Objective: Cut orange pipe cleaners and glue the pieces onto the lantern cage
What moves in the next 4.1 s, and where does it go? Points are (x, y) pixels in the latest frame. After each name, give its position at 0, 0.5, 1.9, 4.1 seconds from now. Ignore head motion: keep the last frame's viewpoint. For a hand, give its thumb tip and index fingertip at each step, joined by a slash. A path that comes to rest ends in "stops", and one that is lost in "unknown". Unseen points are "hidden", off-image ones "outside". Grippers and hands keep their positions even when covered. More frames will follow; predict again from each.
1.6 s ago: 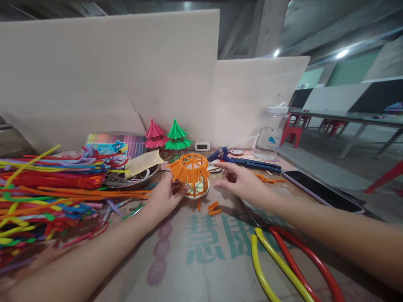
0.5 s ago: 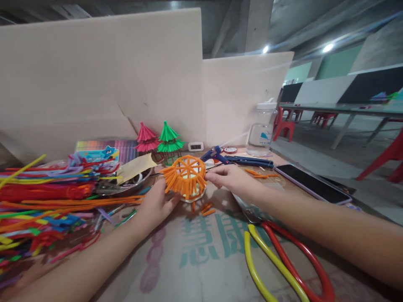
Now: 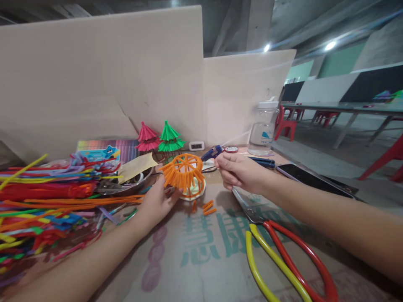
short orange pipe cleaner piece: (210, 211) (210, 211) (210, 214) (200, 181)
right hand: (215, 158)/(218, 169) (228, 167)/(238, 172) (215, 210)/(215, 216) (204, 189)/(195, 176)

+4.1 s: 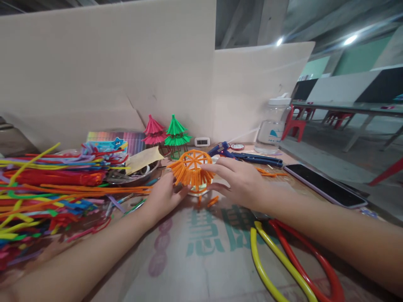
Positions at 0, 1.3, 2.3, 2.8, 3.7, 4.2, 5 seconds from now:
right hand: (210, 183)/(202, 170) (210, 181)/(205, 171) (210, 183)/(207, 180) (211, 184)/(206, 177) (211, 176)/(215, 181) (204, 184)/(204, 185) (199, 194)/(205, 205)

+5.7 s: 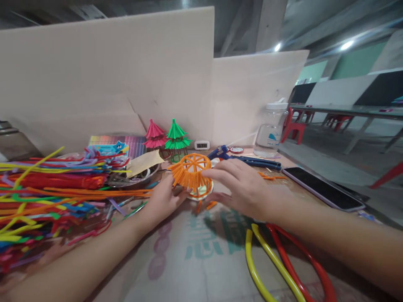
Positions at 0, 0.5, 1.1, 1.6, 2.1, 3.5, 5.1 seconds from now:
left hand: (190, 188)/(188, 173) (190, 189)/(188, 175) (190, 191)/(188, 177) (190, 192)/(188, 180) (189, 191)/(188, 180) (191, 189)/(190, 177) (183, 191)/(185, 183)
right hand: (209, 191)/(204, 175) (210, 187)/(206, 181) (210, 188)/(207, 181) (210, 188)/(203, 178) (211, 185)/(204, 176) (209, 191)/(205, 165) (221, 159)/(223, 158)

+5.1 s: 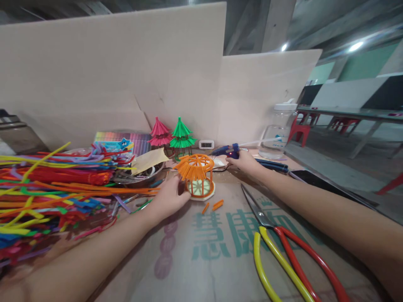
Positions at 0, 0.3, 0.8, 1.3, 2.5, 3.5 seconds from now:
blue hot glue gun: (228, 151) (246, 150) (250, 187) (246, 193) stops
left hand: (188, 190)/(190, 182) (195, 188)/(191, 184) (191, 185)/(195, 180) (189, 186)/(196, 175) stops
right hand: (226, 160)/(228, 158) (236, 160)/(232, 158) (236, 198)/(242, 195) (232, 205)/(239, 192) (232, 205)/(237, 193) (231, 204)/(235, 194)

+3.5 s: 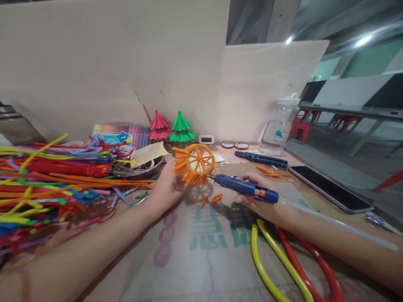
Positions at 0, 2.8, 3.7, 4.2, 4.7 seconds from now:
blue hot glue gun: (244, 188) (237, 158) (224, 147) stops
short orange pipe cleaner piece: hidden hidden hidden (269, 171) (241, 153)
left hand: (193, 179)/(196, 168) (193, 177)/(188, 165) unknown
right hand: (230, 197)/(234, 187) (232, 162)/(233, 166) (241, 161)/(242, 164) (280, 178)/(278, 177) (245, 156)/(245, 161)

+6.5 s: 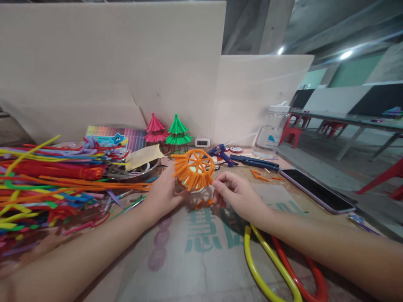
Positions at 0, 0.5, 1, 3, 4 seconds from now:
left hand: (190, 188)/(194, 172) (191, 186)/(192, 170) (191, 186)/(192, 169) (191, 184)/(185, 173) (191, 189)/(192, 182)
right hand: (211, 182)/(215, 189) (210, 181)/(213, 191) (209, 184)/(211, 195) (221, 174)/(222, 175) (211, 184)/(207, 184)

